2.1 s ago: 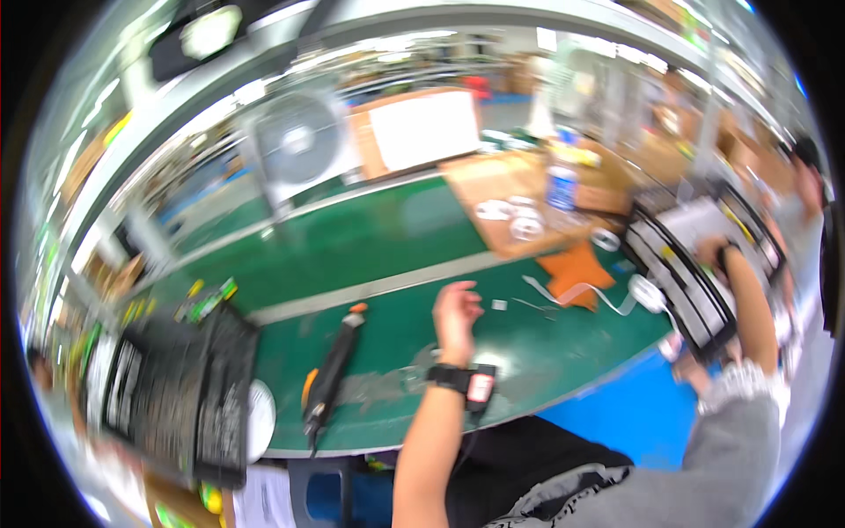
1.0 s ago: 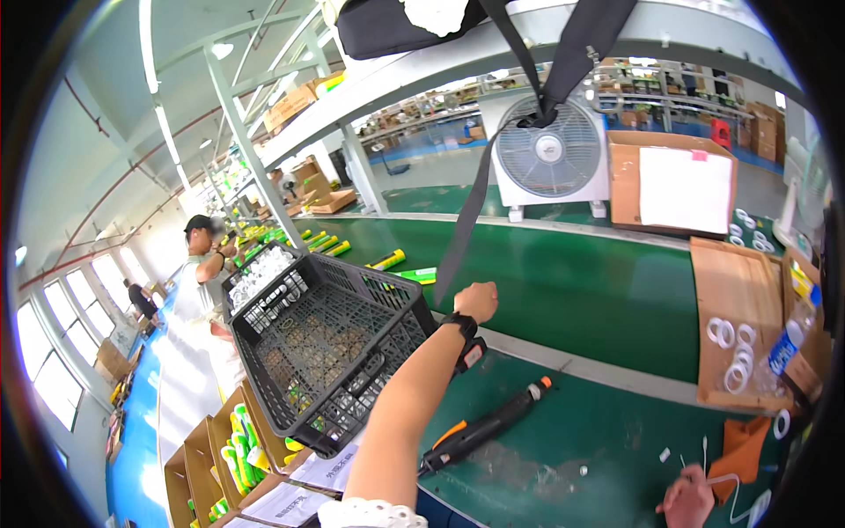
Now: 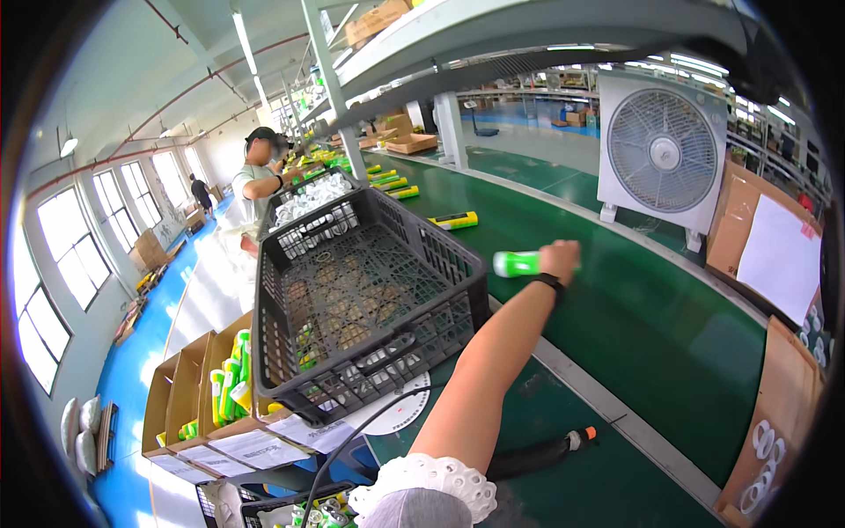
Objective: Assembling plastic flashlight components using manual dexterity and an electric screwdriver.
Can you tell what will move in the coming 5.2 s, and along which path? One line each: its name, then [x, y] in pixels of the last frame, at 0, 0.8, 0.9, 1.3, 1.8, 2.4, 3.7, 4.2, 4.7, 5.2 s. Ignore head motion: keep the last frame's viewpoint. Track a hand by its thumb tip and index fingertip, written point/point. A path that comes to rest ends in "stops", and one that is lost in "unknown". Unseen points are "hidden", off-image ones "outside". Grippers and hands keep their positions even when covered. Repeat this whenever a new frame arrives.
green and yellow flashlight: [531, 264] hidden hidden hidden outside outside hidden outside stops

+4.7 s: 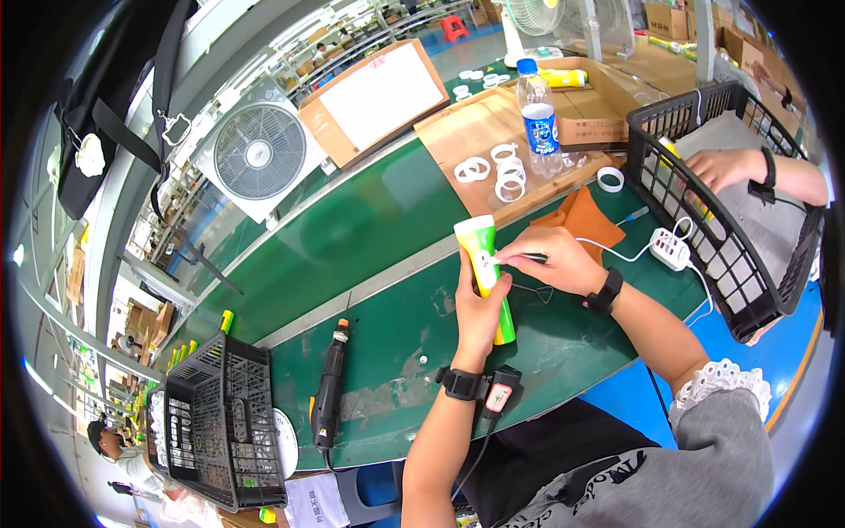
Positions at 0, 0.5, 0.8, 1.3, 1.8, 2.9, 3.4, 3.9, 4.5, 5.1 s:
green and yellow flashlight: [487, 280] [488, 276] [488, 277] [467, 272] [443, 272] [689, 87] [706, 187] hidden hidden hidden
white charging cable: [588, 242] [593, 255] [594, 251] [602, 252] [590, 261] stops
left hand: [510, 277]/[468, 244] [510, 284]/[468, 251] [513, 287]/[467, 248] [483, 266]/[455, 248] [428, 261]/[448, 251] [457, 264]/[463, 269] [442, 262]/[459, 266] [474, 271]/[473, 283] [278, 313]/[279, 313] [237, 320]/[227, 313]
right hand: [514, 261]/[504, 255] [520, 256]/[516, 252] [517, 255]/[514, 253] [530, 237]/[526, 238] [507, 301]/[485, 304] [664, 109]/[651, 116] [722, 214]/[714, 199] [515, 380]/[507, 352] [507, 344]/[519, 367] [536, 330]/[541, 354]

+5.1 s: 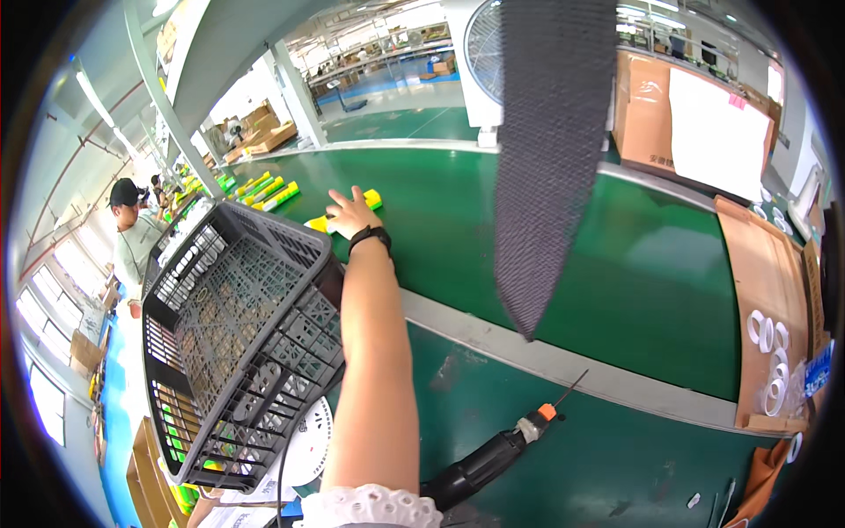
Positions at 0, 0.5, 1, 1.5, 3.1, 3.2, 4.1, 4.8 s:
green and yellow flashlight: [343, 213] [378, 219] [725, 484] hidden hidden hidden hidden hidden
left hand: [358, 208]/[353, 189] [388, 202]/[386, 198] [665, 389]/[695, 377] [734, 475]/[745, 449] [723, 464]/[721, 445] [724, 468]/[722, 448] [717, 511]/[728, 442] [703, 523]/[734, 448]

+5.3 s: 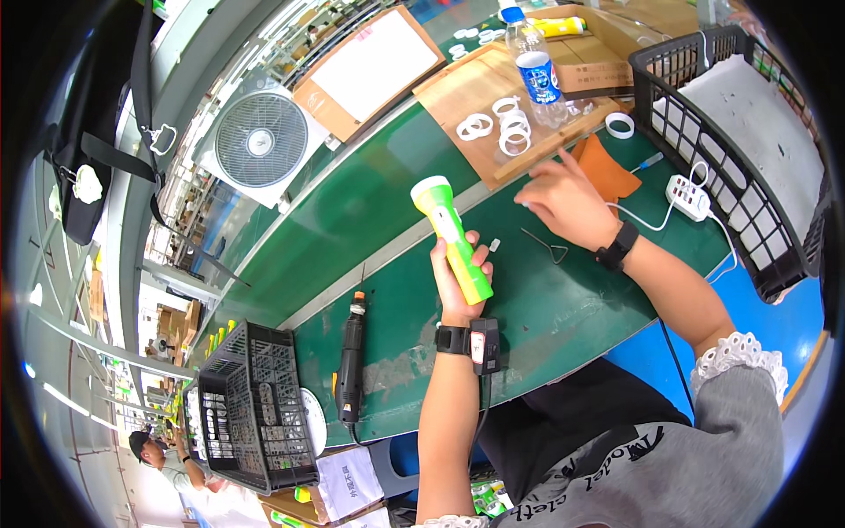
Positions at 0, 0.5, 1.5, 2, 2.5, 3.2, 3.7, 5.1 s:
green and yellow flashlight: [453, 240] [464, 231] [710, 82] hidden hidden hidden hidden hidden
black smartphone: hidden hidden hidden hidden [81, 166] [465, 237] [446, 253] [455, 249]
left hand: [437, 239]/[458, 228] [471, 245]/[473, 214] [496, 205]/[513, 213] [511, 205]/[524, 218] [506, 217]/[511, 218] [470, 282]/[495, 202] [415, 244]/[448, 219] [398, 257]/[458, 211]
right hand: [531, 208]/[525, 201] [500, 277]/[481, 215] [714, 90]/[707, 77] [142, 88]/[121, 81] [258, 320]/[227, 314] [522, 243]/[507, 238] [505, 293]/[481, 283] [492, 290]/[484, 225]

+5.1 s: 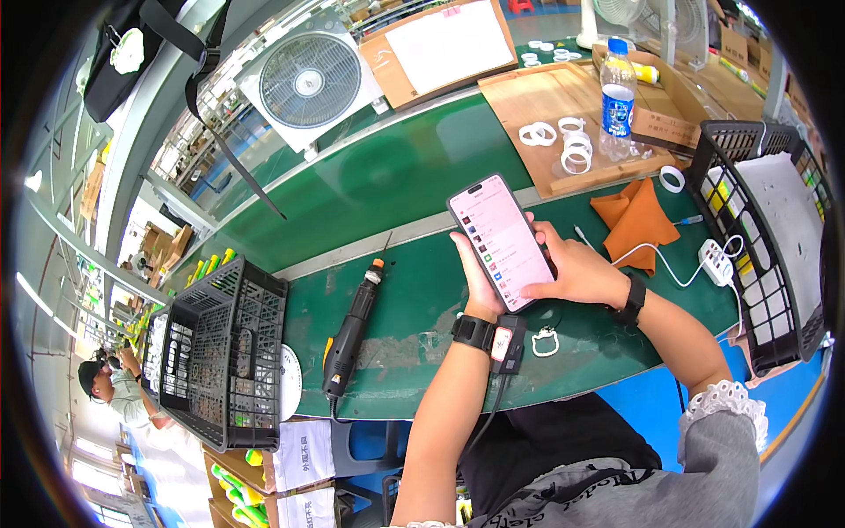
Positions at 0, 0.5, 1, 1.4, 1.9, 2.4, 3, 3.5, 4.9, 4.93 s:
black smartphone: [502, 243] [502, 243] [507, 244] [512, 244] [525, 247] [510, 244] [510, 246] [522, 250] stops
left hand: [442, 233]/[515, 206] [440, 233]/[517, 208] [451, 230]/[524, 210] [455, 228]/[522, 208] [474, 227]/[531, 211] [453, 229]/[520, 207] [454, 228]/[519, 208] [475, 226]/[526, 209] [479, 229]/[536, 216] unknown
right hand: [527, 294]/[534, 228] [529, 262]/[534, 240] [532, 264]/[533, 212] [537, 271]/[523, 238] [535, 275]/[520, 213] [536, 288]/[522, 199] [539, 291]/[517, 221] [527, 264]/[513, 209] [542, 245]/[545, 175] [541, 246]/[545, 176]

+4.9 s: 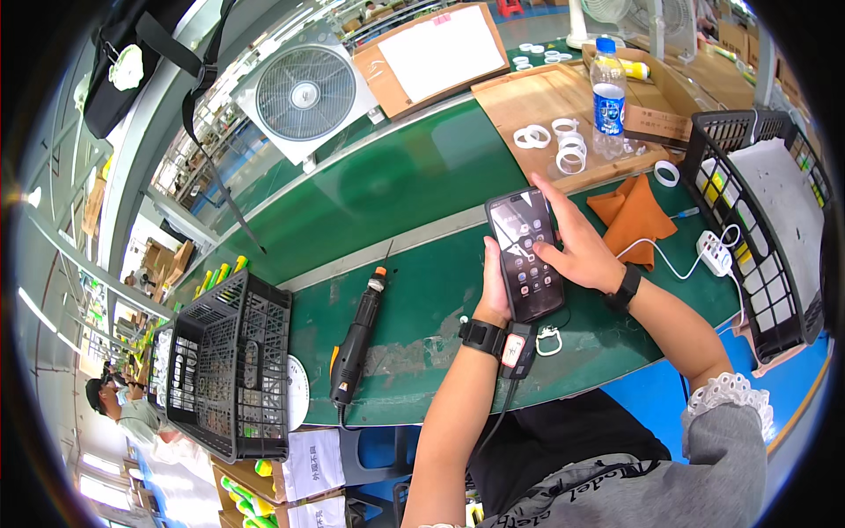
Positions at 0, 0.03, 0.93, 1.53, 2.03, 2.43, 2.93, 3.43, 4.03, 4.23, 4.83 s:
black smartphone: [527, 255] [527, 255] [503, 249] [502, 247] [501, 248] [500, 248] [509, 249] stops
right hand: [540, 247]/[539, 178] [539, 247]/[539, 178] [532, 276]/[528, 222] [541, 300]/[516, 215] [546, 295]/[519, 215] [548, 285]/[519, 214] [543, 274]/[527, 205] [549, 268]/[534, 192] [540, 267]/[529, 195] [543, 264]/[528, 197] [542, 260]/[525, 206]

